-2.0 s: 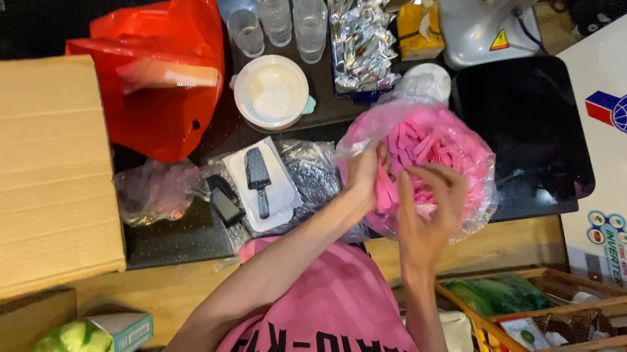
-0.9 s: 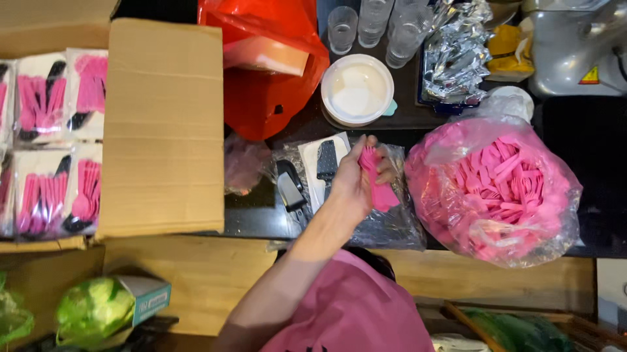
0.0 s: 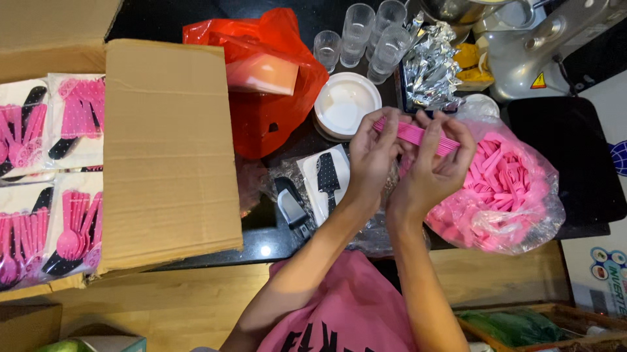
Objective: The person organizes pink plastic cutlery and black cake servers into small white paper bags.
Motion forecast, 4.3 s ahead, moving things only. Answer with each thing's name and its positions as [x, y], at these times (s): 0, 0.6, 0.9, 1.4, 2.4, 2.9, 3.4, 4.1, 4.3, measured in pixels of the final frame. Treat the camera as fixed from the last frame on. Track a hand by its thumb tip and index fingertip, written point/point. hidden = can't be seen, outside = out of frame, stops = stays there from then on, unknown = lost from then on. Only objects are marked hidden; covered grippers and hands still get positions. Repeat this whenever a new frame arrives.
bunch of pink plastic spoons: [416, 136] [352, 139] [298, 158] [292, 171] [293, 182] [307, 177] [307, 191] [318, 192] [317, 191]
clear packet with white plates and black cake server: [326, 182] [326, 182] [326, 182] [326, 182] [337, 190] [340, 185] [346, 184] [359, 173] [357, 173]
left hand: [392, 122]/[397, 117] [332, 135]/[330, 120] [283, 152]/[284, 140] [308, 168]/[308, 166] [311, 171]/[308, 166] [323, 175]/[323, 177] [324, 184]/[326, 182] [334, 186]/[337, 179] [332, 183]/[334, 177]
right hand: [438, 129]/[453, 126] [397, 154]/[391, 142] [368, 248]/[363, 241] [355, 237]/[351, 225] [342, 220]/[351, 217] [344, 209]/[344, 207] [342, 213]/[344, 206] [363, 205]/[365, 203] [356, 206]/[363, 193]

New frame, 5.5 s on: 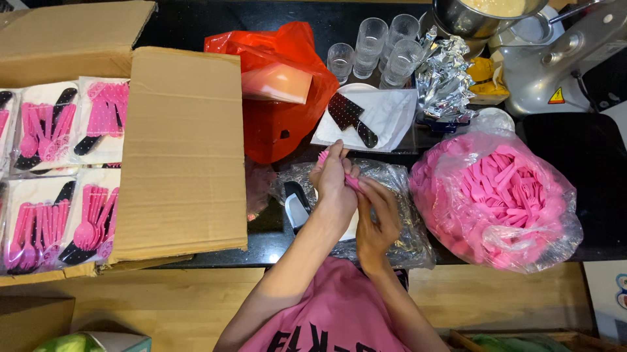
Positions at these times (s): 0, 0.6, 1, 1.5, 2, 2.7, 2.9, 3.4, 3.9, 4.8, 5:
bunch of pink plastic spoons: [343, 175] [372, 179] [433, 165] [410, 156] [401, 144] [372, 133] [355, 139] [353, 130] [368, 132] stops
clear packet with white plates and black cake server: [364, 119] [364, 119] [374, 126] [380, 127] [387, 132] [358, 130] [346, 129] [346, 132] [362, 136] stops
left hand: [343, 147]/[341, 154] [333, 144]/[336, 143] [349, 140]/[350, 136] [355, 138]/[351, 133] [362, 143]/[360, 134] [344, 120]/[328, 98] [326, 110]/[343, 94] [318, 114]/[357, 99] [333, 118]/[382, 109] [334, 121]/[381, 113] [341, 120]/[386, 112]
right hand: [360, 192]/[360, 187] [391, 198]/[396, 195] [450, 187]/[462, 184] [432, 174]/[446, 166] [418, 164]/[430, 156] [394, 167]/[403, 154] [377, 168]/[385, 156] [365, 171]/[380, 146] [364, 191]/[365, 162] [392, 200]/[392, 191] [391, 191]/[392, 157]

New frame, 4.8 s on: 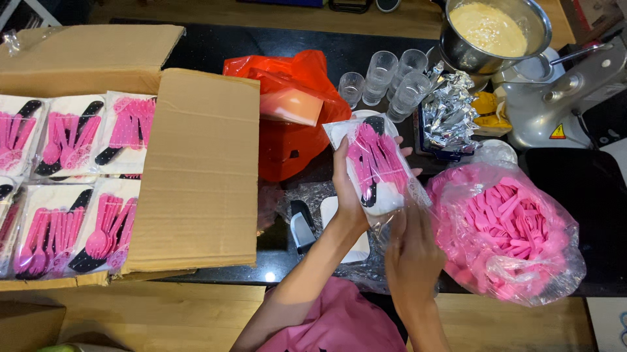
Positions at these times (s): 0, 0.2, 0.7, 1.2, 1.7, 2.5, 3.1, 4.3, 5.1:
bunch of pink plastic spoons: [377, 158] [380, 159] [381, 158] [377, 156] [371, 166] [360, 204] hidden hidden hidden
clear packet with white plates and black cake server: [374, 162] [377, 163] [379, 164] [373, 165] [373, 180] [366, 208] [348, 235] [342, 234] [343, 245]
left hand: [348, 145]/[393, 140] [355, 144]/[397, 139] [355, 146]/[397, 140] [346, 146]/[386, 137] [340, 150]/[389, 154] [331, 200]/[330, 196] [335, 210]/[337, 205] [326, 218]/[328, 207] [325, 234]/[322, 226]
right hand: [402, 223]/[401, 215] [401, 215]/[403, 182] [399, 210]/[406, 184] [392, 220]/[390, 189] [462, 229]/[466, 225] [405, 216]/[402, 214] [372, 209]/[374, 210] [367, 212]/[365, 207] [365, 233]/[369, 219]

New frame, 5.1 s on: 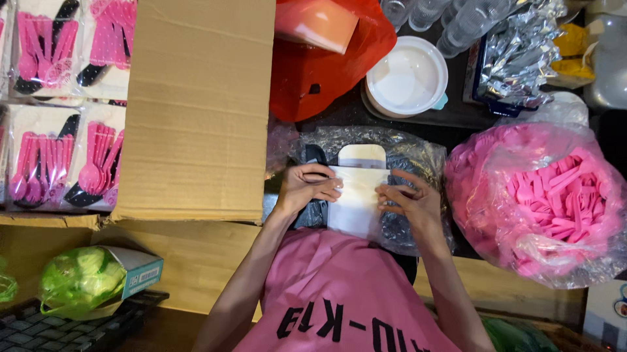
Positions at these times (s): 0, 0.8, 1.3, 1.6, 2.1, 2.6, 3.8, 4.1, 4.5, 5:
clear packet with white plates and black cake server: [357, 202] [356, 205] [356, 205] [355, 206] [359, 201] [360, 202] [359, 206] [358, 205] [359, 203] [398, 144]
left hand: [338, 190]/[336, 180] [337, 191]/[329, 181] [337, 192]/[331, 185] [337, 193]/[327, 184] [335, 171]/[335, 179] [346, 178]/[337, 177] [338, 192]/[334, 186] [339, 190]/[334, 184] [338, 191]/[329, 178] [342, 153]/[359, 152]
right hand: [383, 193]/[390, 177] [379, 191]/[384, 188] [381, 192]/[387, 189] [383, 193]/[389, 184] [391, 192]/[395, 180] [388, 188]/[396, 172] [386, 200]/[391, 193] [385, 198]/[390, 194] [386, 197]/[391, 194] [388, 188]/[384, 191]

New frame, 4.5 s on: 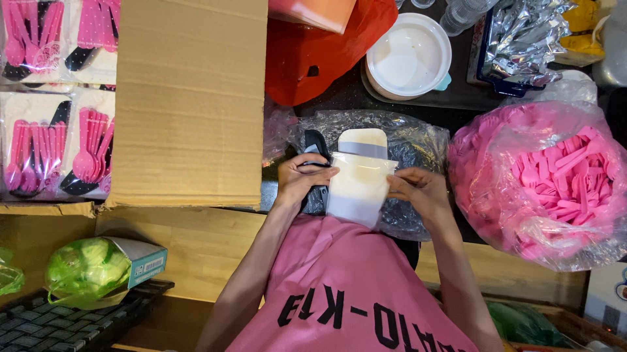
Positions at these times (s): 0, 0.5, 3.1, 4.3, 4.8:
bunch of pink plastic spoons: hidden [408, 123] outside hidden hidden
clear packet with white plates and black cake server: [360, 190] [398, 126] outside [23, 143] [27, 131]
left hand: [338, 177]/[328, 165] [340, 137]/[358, 136] outside [72, 112]/[51, 84] [72, 115]/[51, 85]

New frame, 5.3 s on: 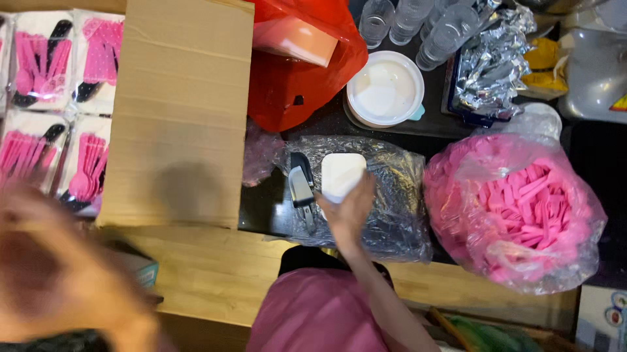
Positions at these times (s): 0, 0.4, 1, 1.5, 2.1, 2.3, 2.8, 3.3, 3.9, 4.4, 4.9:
stack of white rectangular paper plates: [343, 178] [353, 176] [375, 182] [387, 205] [380, 206] [377, 205] [396, 196] [391, 191] [388, 188] [394, 188] [391, 194]
right hand: [319, 198]/[364, 175] [326, 194]/[367, 162] [349, 184]/[374, 161] [371, 212]/[380, 171] [377, 210]/[377, 180] [376, 209]/[376, 180] [411, 196]/[418, 162] [385, 196]/[389, 169] [389, 192]/[391, 178] [399, 196]/[412, 164] [385, 200]/[398, 166]

